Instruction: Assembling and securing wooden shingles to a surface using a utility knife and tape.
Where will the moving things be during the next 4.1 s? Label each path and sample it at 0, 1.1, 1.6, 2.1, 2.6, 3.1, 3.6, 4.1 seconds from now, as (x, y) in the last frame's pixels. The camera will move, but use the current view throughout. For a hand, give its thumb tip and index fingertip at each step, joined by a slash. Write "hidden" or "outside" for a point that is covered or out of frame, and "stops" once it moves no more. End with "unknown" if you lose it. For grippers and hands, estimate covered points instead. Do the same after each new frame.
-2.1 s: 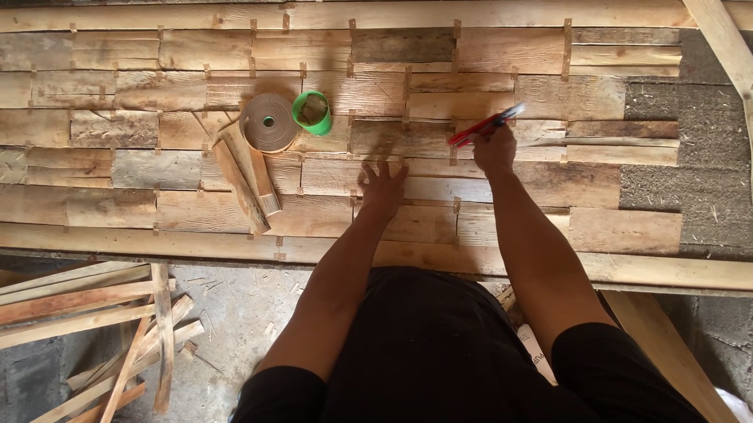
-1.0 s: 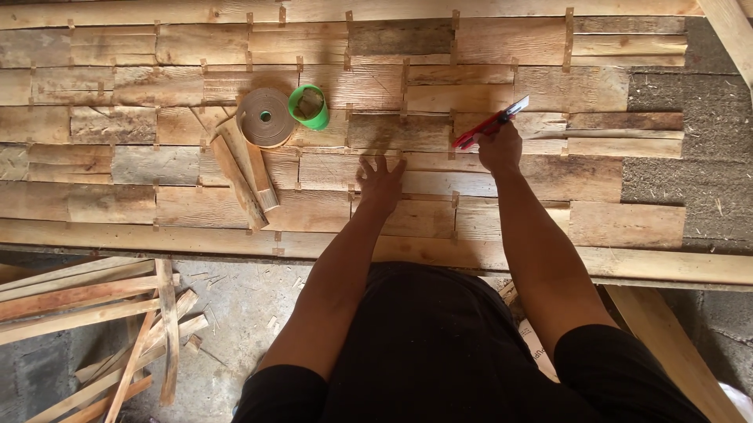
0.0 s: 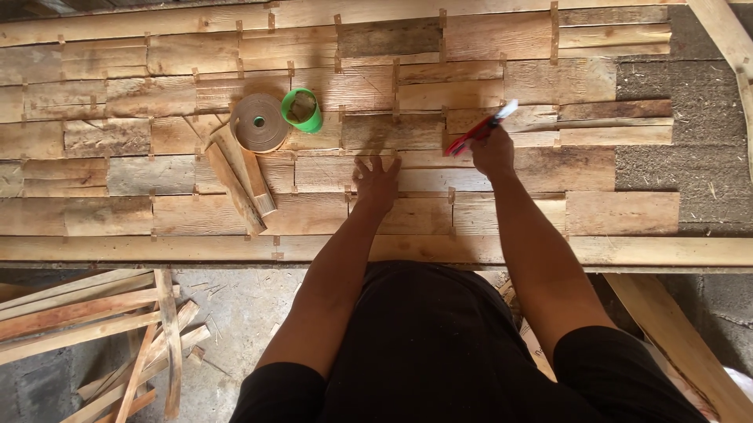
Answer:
red utility knife: (481, 129) (474, 95) (476, 91) (483, 96) (482, 98) (555, 98) (553, 96) (557, 81)
left hand: (389, 184)/(398, 156) (390, 182)/(399, 159) (386, 184)/(398, 159) (381, 185)/(397, 158) (383, 187)/(396, 160) (372, 196)/(396, 159) stops
right hand: (467, 142)/(478, 135) (462, 107)/(475, 98) (461, 102)/(478, 90) (466, 105)/(482, 99) (468, 108)/(483, 100) (538, 98)/(555, 95) (533, 107)/(547, 99) (534, 90)/(549, 84)

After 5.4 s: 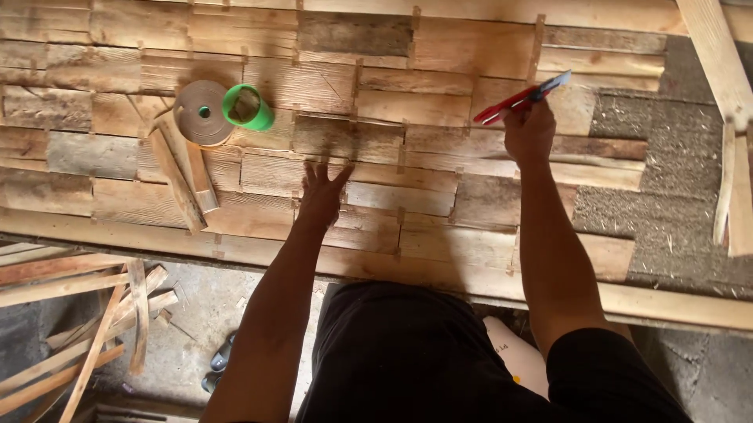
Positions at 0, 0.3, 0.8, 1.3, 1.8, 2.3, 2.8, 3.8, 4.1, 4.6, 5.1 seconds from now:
red utility knife: (521, 99) (496, 169) (486, 203) (463, 254) (435, 253) (425, 243) (389, 237) (308, 220) (256, 221) (206, 200) (216, 196)
roll of brown tape: (205, 112) (205, 112) (205, 112) (205, 112) (205, 112) (205, 112) (205, 112) (205, 112) (207, 126) (171, 126) (167, 125)
left hand: (322, 197)/(353, 164) (325, 216)/(350, 167) (324, 201)/(330, 174) (270, 248)/(270, 247) (249, 249)/(248, 249) (195, 205)/(191, 203) (177, 137)/(171, 135) (188, 127)/(193, 127) (212, 176)/(217, 175) (215, 188)/(220, 181) (221, 194)/(229, 177)
right hand: (504, 110)/(522, 103) (482, 177)/(490, 174) (475, 208)/(486, 204) (450, 259)/(459, 256) (425, 262)/(432, 256) (419, 257)/(422, 247) (383, 253)/(387, 245) (306, 237)/(312, 222) (257, 233)/(262, 223) (224, 208)/(226, 198) (232, 202)/(233, 191)

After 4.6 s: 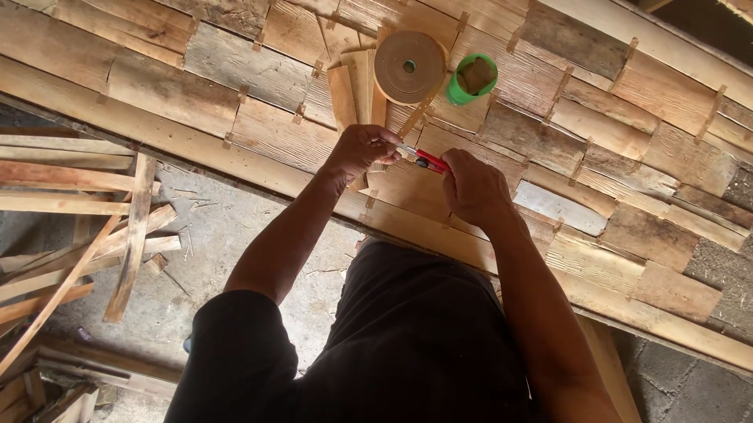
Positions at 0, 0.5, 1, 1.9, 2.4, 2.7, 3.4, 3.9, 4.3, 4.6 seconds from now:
red utility knife: (428, 160) (428, 158) (427, 160) (470, 159) (469, 156) (469, 155) stops
short strip of brown tape: hidden hidden hidden (389, 134) (434, 117) (439, 112) (456, 84) (454, 87) (453, 86) (466, 83)
left hand: (395, 146)/(397, 139) (401, 154)/(405, 138) (403, 160)/(406, 138) (393, 138)/(387, 122) (421, 111)/(417, 106) (434, 108)/(429, 107) (458, 82)/(455, 79) (458, 81)/(428, 74) (456, 84)/(432, 80) (453, 82)/(432, 80)
right hand: (449, 174)/(447, 165) (446, 169)/(446, 158) (442, 173)/(442, 160) (475, 172)/(482, 163) (448, 118)/(446, 115) (445, 109)/(447, 108) (463, 84)/(478, 78) (461, 86)/(478, 81) (462, 88)/(478, 81) (481, 85)/(497, 78)

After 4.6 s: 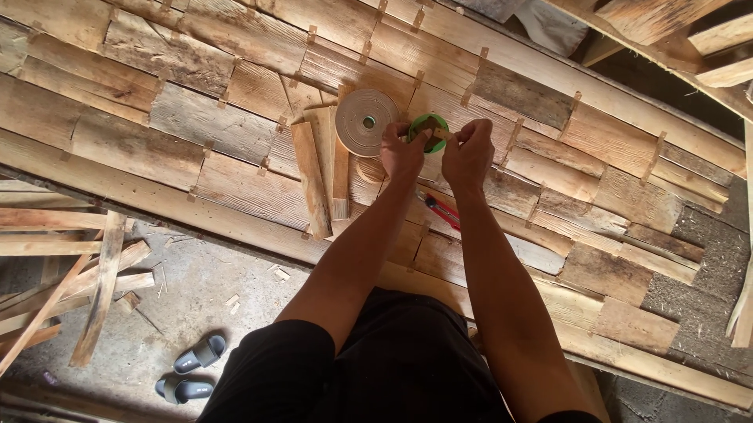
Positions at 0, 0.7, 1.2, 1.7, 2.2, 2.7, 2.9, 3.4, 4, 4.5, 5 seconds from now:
short strip of brown tape: (440, 134) (442, 137) (432, 134) (432, 136) (431, 138) (431, 140) (441, 143) (492, 211) (573, 234) (601, 221) (620, 191)
left hand: (428, 133)/(408, 130) (435, 134)/(431, 134) (429, 134)/(426, 138) (428, 130)/(420, 128) (427, 129)/(420, 128) (423, 133)/(418, 128) (421, 136)/(418, 137) (485, 202)/(480, 203) (567, 226)/(563, 228) (592, 226)/(586, 222) (583, 224)/(577, 204)
right hand: (453, 137)/(467, 131) (448, 138)/(464, 132) (441, 181)/(436, 132) (432, 178)/(434, 134) (435, 175)/(431, 132) (443, 163)/(443, 137) (453, 171)/(462, 150) (501, 215)/(513, 200) (586, 234)/(595, 222) (617, 221)/(630, 212) (622, 190)/(636, 179)

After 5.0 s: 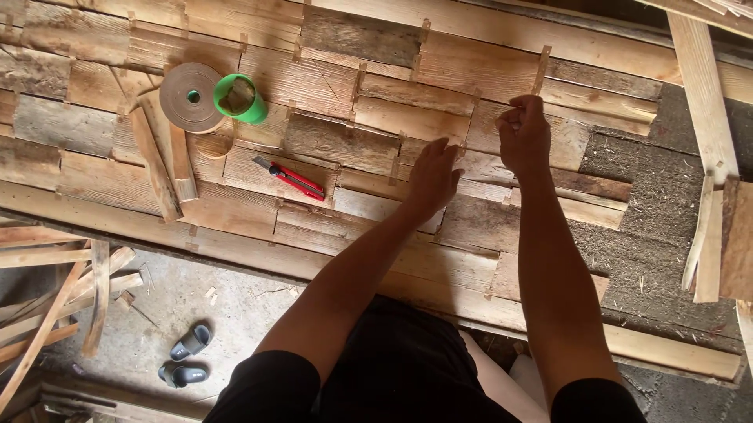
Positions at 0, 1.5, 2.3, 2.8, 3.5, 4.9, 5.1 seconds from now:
short strip of brown tape: (500, 121) (461, 115) (458, 116) (460, 113) (461, 115) (454, 121) (461, 119)
left hand: (462, 169)/(454, 145) (448, 167)/(444, 143) (447, 167)/(447, 142) (449, 173)/(443, 139) (447, 173)/(447, 134) (435, 163)/(446, 132) (434, 162)/(445, 132)
right hand: (502, 118)/(516, 101) (464, 110)/(475, 90) (460, 108)/(478, 95) (465, 103)/(480, 96) (460, 114)/(480, 99) (455, 130)/(473, 99) (459, 130)/(472, 95)

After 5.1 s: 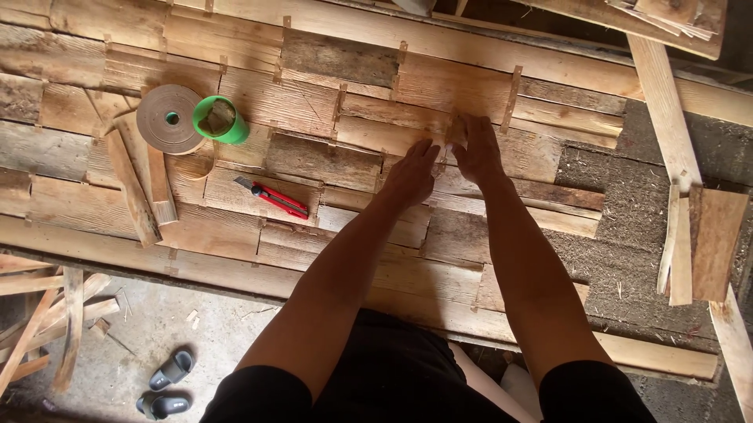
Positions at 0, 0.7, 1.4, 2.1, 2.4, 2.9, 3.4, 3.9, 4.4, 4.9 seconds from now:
bunch of wide wooden shingle and thin strips: (706, 244) (706, 244) (706, 244) (706, 244) (706, 244) (710, 231) (691, 218) (696, 223) (604, 209) (436, 172)
left hand: (425, 179)/(435, 150) (341, 285)/(322, 252) (329, 278)/(315, 249) (290, 293)/(277, 267) (321, 315)/(281, 304) (350, 305)/(304, 300) (364, 289)/(356, 288) (373, 299)/(366, 300) (450, 259)/(446, 256) (429, 167)/(455, 160)
right hand: (448, 148)/(459, 114) (458, 258)/(489, 236) (418, 311)/(448, 294) (556, 305)/(560, 297) (636, 254)/(660, 248) (629, 233)/(663, 220) (660, 238)/(691, 230) (676, 238)/(702, 240) (598, 226)/(611, 219) (451, 199)/(462, 182)

